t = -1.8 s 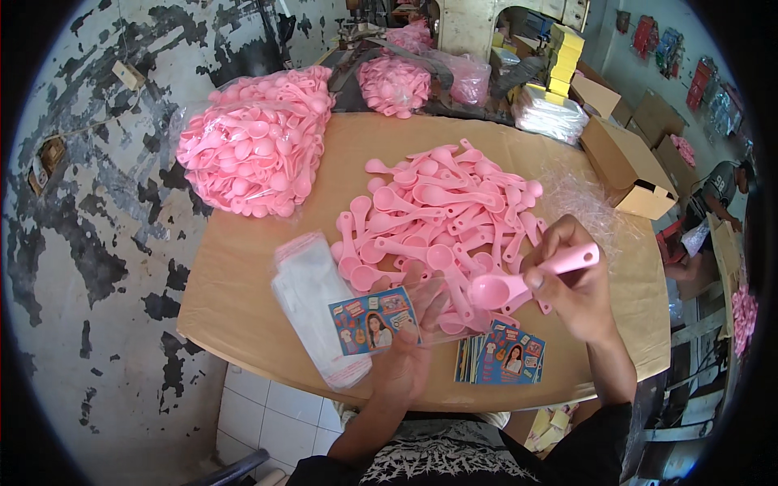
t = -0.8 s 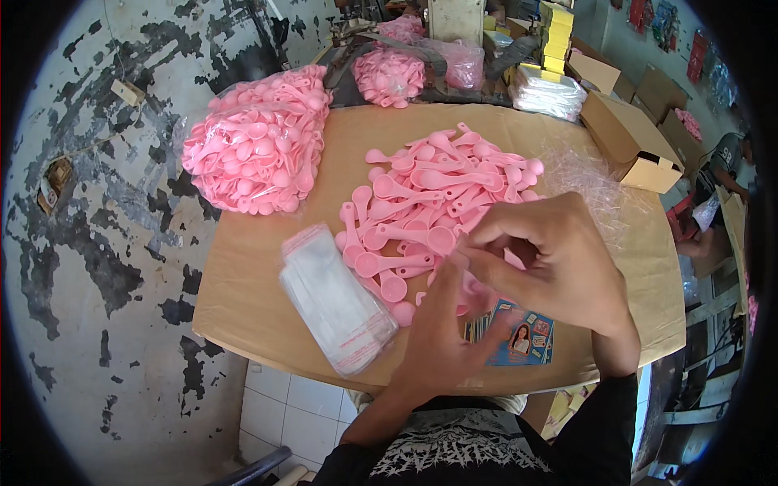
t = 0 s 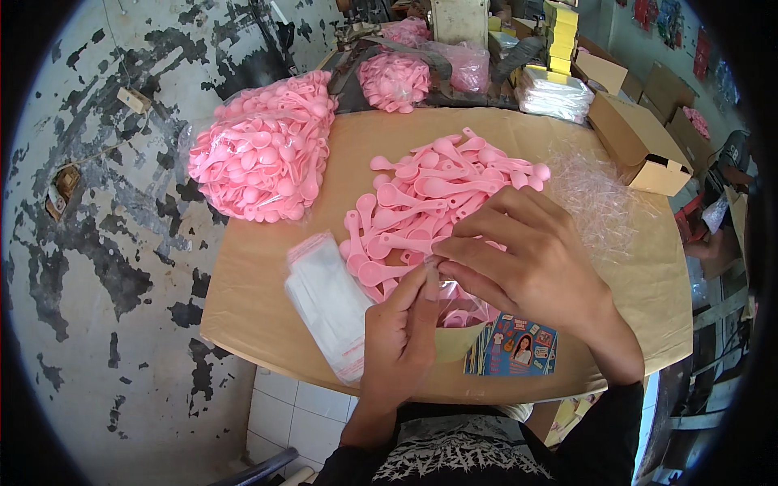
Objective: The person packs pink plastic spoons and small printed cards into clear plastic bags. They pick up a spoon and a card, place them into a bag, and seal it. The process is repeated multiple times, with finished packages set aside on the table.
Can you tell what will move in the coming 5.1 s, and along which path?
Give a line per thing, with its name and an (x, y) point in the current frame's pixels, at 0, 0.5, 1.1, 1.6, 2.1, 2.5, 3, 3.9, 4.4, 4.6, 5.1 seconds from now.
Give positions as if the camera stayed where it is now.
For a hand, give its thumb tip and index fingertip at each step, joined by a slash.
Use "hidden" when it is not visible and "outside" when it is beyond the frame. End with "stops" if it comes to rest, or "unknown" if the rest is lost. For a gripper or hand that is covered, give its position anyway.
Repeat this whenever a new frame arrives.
clear plastic bag: (452, 304) (471, 295) (497, 257) (490, 273) (489, 275) (487, 283) (567, 292) hidden hidden hidden hidden
blue printed card with yellow back: (452, 344) (467, 328) (491, 284) (481, 291) (484, 283) (482, 290) (559, 302) hidden hidden hidden hidden
pink plastic spoon: (455, 320) (466, 288) (503, 249) (502, 254) (505, 249) (508, 256) hidden hidden hidden hidden hidden
thin clear adhesive backing strip: (440, 260) (535, 207) hidden hidden hidden hidden hidden hidden hidden hidden hidden
clear plastic bag: (331, 306) (331, 306) (331, 306) (331, 306) (331, 306) (331, 306) (331, 306) (331, 293) (452, 231) (465, 218) (444, 197)
blue printed card with yellow back: (523, 346) (523, 346) (523, 346) (523, 346) (523, 346) (523, 346) (523, 346) (523, 346) (523, 346) (527, 346) (543, 264)
left hand: (431, 287)/(433, 256) (444, 241)/(467, 232) (492, 209)/(512, 201) (492, 219)/(509, 224) (493, 237)/(503, 238) (482, 245)/(488, 250) (458, 289)/(481, 226) (312, 231)/(325, 224) (490, 274)/(501, 248) (477, 193)/(513, 211) (493, 215)/(491, 200)
right hand: (470, 275)/(461, 251) (575, 185)/(580, 182) (509, 258)/(505, 231) (517, 259)/(509, 240) (537, 257)/(523, 242) (542, 276)/(522, 269) (589, 299)/(610, 253) (518, 303)/(519, 256) (493, 300)/(484, 291) (531, 335)/(531, 308) (547, 278)/(544, 272)

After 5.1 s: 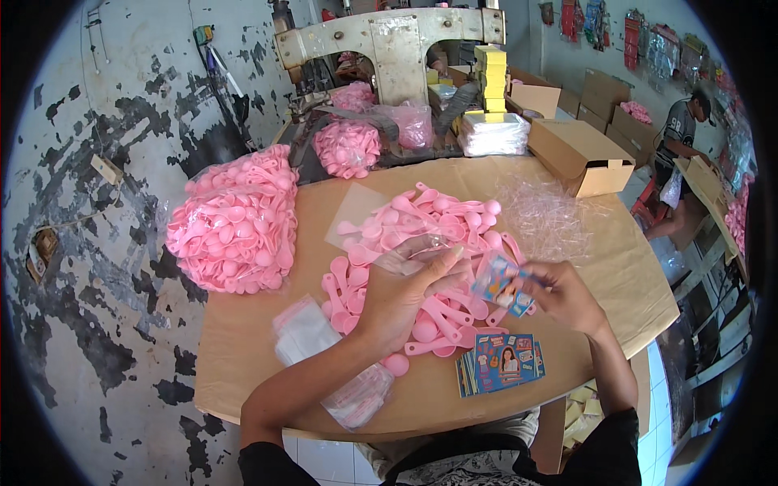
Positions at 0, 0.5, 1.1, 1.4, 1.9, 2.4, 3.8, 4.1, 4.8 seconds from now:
clear plastic bag: (407, 243) (387, 238) (410, 258) (419, 252) (446, 281) (390, 239) (423, 267) (421, 253) (415, 301)
blue printed card with yellow back: (507, 284) (473, 282) (459, 273) (465, 270) (429, 277) (359, 237) (427, 297) (426, 290) (393, 331)
left hand: (450, 250)/(448, 239) (441, 244)/(433, 224) (435, 246)/(450, 215) (436, 250)/(441, 215) (477, 308)/(470, 218) (404, 251)/(387, 199) (442, 265)/(450, 245) (404, 223)/(425, 217) (414, 276)/(426, 269)
right hand: (513, 294)/(509, 290) (492, 282)/(482, 278) (472, 277)/(464, 275) (477, 275)/(471, 272) (456, 283)/(448, 266) (488, 298)/(485, 285) (428, 206)/(424, 207) (433, 213)/(431, 208) (444, 262)/(446, 252)

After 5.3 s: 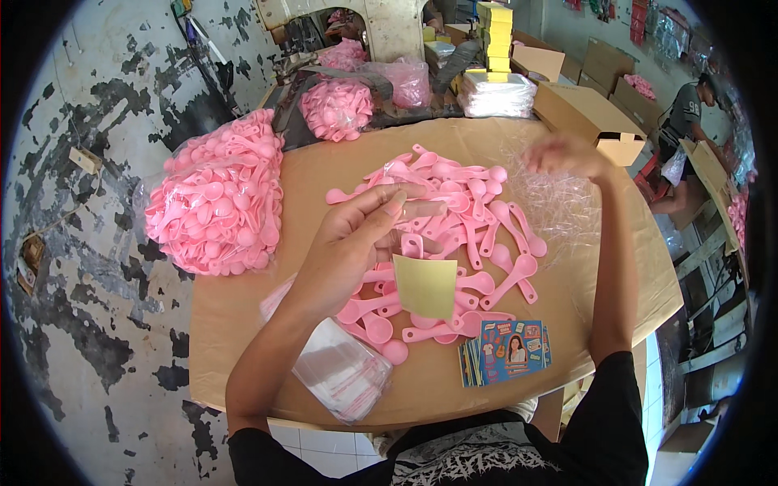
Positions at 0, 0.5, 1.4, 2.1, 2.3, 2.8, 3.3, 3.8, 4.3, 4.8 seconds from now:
clear plastic bag: (424, 253) (414, 225) (434, 263) (440, 256) (572, 302) hidden hidden hidden hidden hidden
blue printed card with yellow back: (425, 287) (418, 260) (435, 272) (438, 266) (572, 314) hidden hidden hidden hidden hidden
pink plastic spoon: (413, 249) (408, 232) (419, 228) (424, 228) (558, 278) hidden hidden hidden hidden hidden
clear plastic bag: (333, 356) (333, 356) (333, 356) (333, 356) (333, 356) (320, 352) (392, 338) (423, 256) (387, 224) (358, 226)
blue printed card with yellow back: (512, 349) (512, 349) (512, 349) (512, 349) (512, 349) (512, 349) (512, 349) (509, 345) (498, 294) (468, 268)
left hand: (396, 198)/(422, 188) (382, 184)/(403, 169) (401, 217)/(417, 208) (423, 261)/(409, 229) (356, 271)/(350, 224) (284, 295)/(282, 281) (410, 329)/(421, 317) (437, 230)/(457, 236) (436, 242)/(437, 221) (441, 237)/(436, 216)
right hand: (544, 160)/(543, 156) (450, 209)/(440, 198) (471, 218)/(448, 215) (469, 239)/(463, 221) (583, 286)/(582, 272) (667, 343)/(674, 335) (450, 341)/(439, 299) (506, 339)/(496, 310) (500, 302)/(495, 283) (486, 268)/(476, 255)

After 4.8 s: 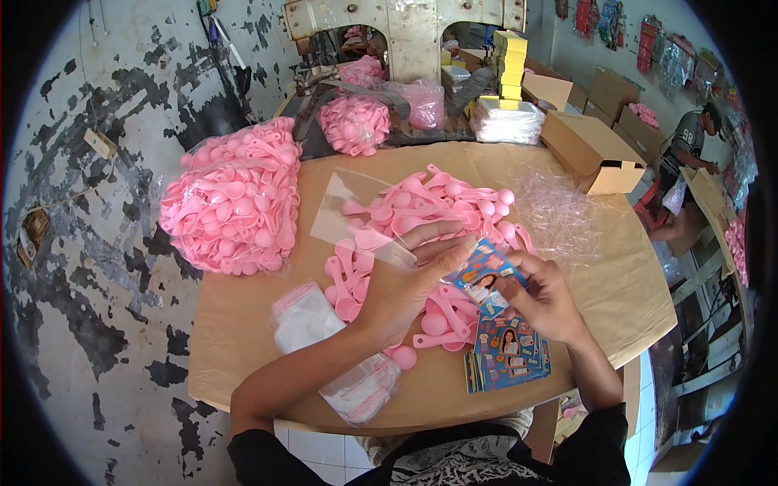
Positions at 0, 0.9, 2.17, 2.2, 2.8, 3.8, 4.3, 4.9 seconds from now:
clear plastic bag: (389, 231) (415, 223) (389, 206) (392, 207) (471, 219) (446, 298) (448, 276) (437, 236)
blue printed card with yellow back: (485, 278) (382, 223) (364, 218) (367, 219) (458, 246) (424, 333) (438, 324) (430, 275)
pink plastic spoon: hidden hidden (423, 205) (426, 208) (461, 228) (444, 308) (448, 291) (436, 246)
thin clear adhesive backing strip: hidden hidden hidden hidden hidden (439, 255) (489, 210) hidden
left hand: (464, 247)/(459, 228) (417, 230)/(409, 166) (391, 202)/(396, 176) (393, 204)/(399, 179) (471, 273)/(460, 204) (432, 273)/(443, 270) (429, 243)/(448, 236) (405, 204)/(430, 195)
right hand: (501, 280)/(492, 268) (431, 230)/(436, 240) (461, 219)/(455, 221) (458, 222)/(455, 220) (479, 208)/(489, 210) (457, 256)/(456, 237) (515, 189)/(514, 187) (511, 186)/(499, 168)

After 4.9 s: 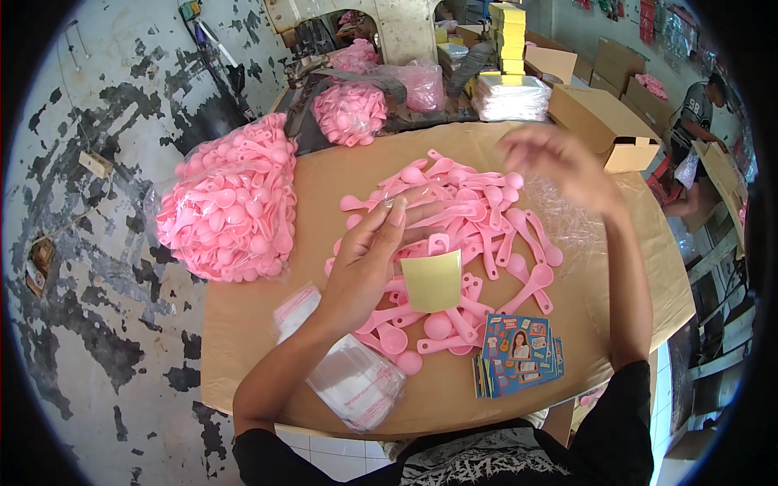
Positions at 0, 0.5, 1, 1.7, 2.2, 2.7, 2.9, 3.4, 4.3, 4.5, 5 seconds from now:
clear plastic bag: (430, 249) (435, 243) (434, 269) (435, 271) (442, 281) (437, 294) (442, 291) (446, 293) (524, 282) (637, 378) hidden
blue printed card with yellow back: (432, 282) (437, 275) (432, 280) (434, 279) (441, 290) (434, 302) (440, 300) (445, 304) (521, 294) (633, 388) hidden
pink plastic spoon: (438, 248) (444, 226) (445, 240) (446, 238) (452, 246) (451, 255) (462, 253) (456, 251) hidden hidden hidden
left hand: (399, 204)/(430, 190) (405, 205)/(433, 188) (415, 227)/(434, 207) (406, 237)/(426, 230) (405, 252)/(424, 250) (415, 250)/(439, 248) (415, 250)/(441, 240) (409, 255)/(419, 260) (408, 272)/(395, 232) (329, 309)/(335, 270) (307, 313)/(298, 298)
right hand: (522, 173)/(508, 153) (444, 235)/(433, 210) (460, 227)/(444, 212) (485, 238)/(455, 242) (493, 254)/(472, 263) (500, 266)/(471, 279) (507, 263)/(473, 276) (497, 263)/(469, 273) (540, 298)/(535, 254) (647, 375)/(649, 356) (700, 328)/(700, 321)

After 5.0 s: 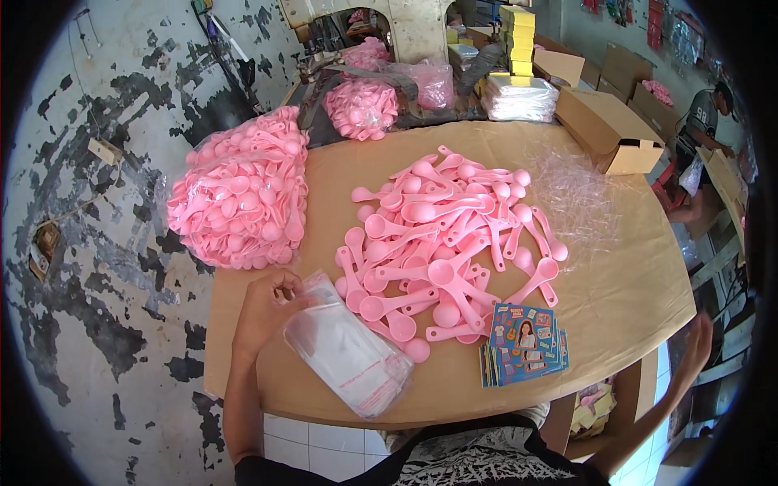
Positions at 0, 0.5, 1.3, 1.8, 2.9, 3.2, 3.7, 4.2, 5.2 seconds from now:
clear plastic bag: (344, 345) (345, 347) (368, 253) (455, 258) (433, 232) (460, 256) (502, 256) (491, 283) (434, 207)
blue printed card with yellow back: (524, 337) (524, 337) (524, 337) (526, 340) (511, 243) (505, 267) (503, 251) (472, 274) (405, 208)
left hand: (315, 302)/(306, 287) (306, 309)/(295, 306) (338, 362)/(331, 348) (445, 230)/(472, 226) (466, 210)/(468, 197) (490, 242)/(490, 231) (530, 289)/(519, 232) (515, 311)/(522, 251) (442, 210)/(431, 159)
right hand: (699, 327)/(699, 321) (355, 328)/(355, 301) (379, 235)/(366, 229) (534, 314)/(530, 295) (514, 256)/(507, 250) (506, 277)/(498, 268) (507, 274)/(496, 257) (517, 272)/(499, 263) (557, 235)/(534, 227)

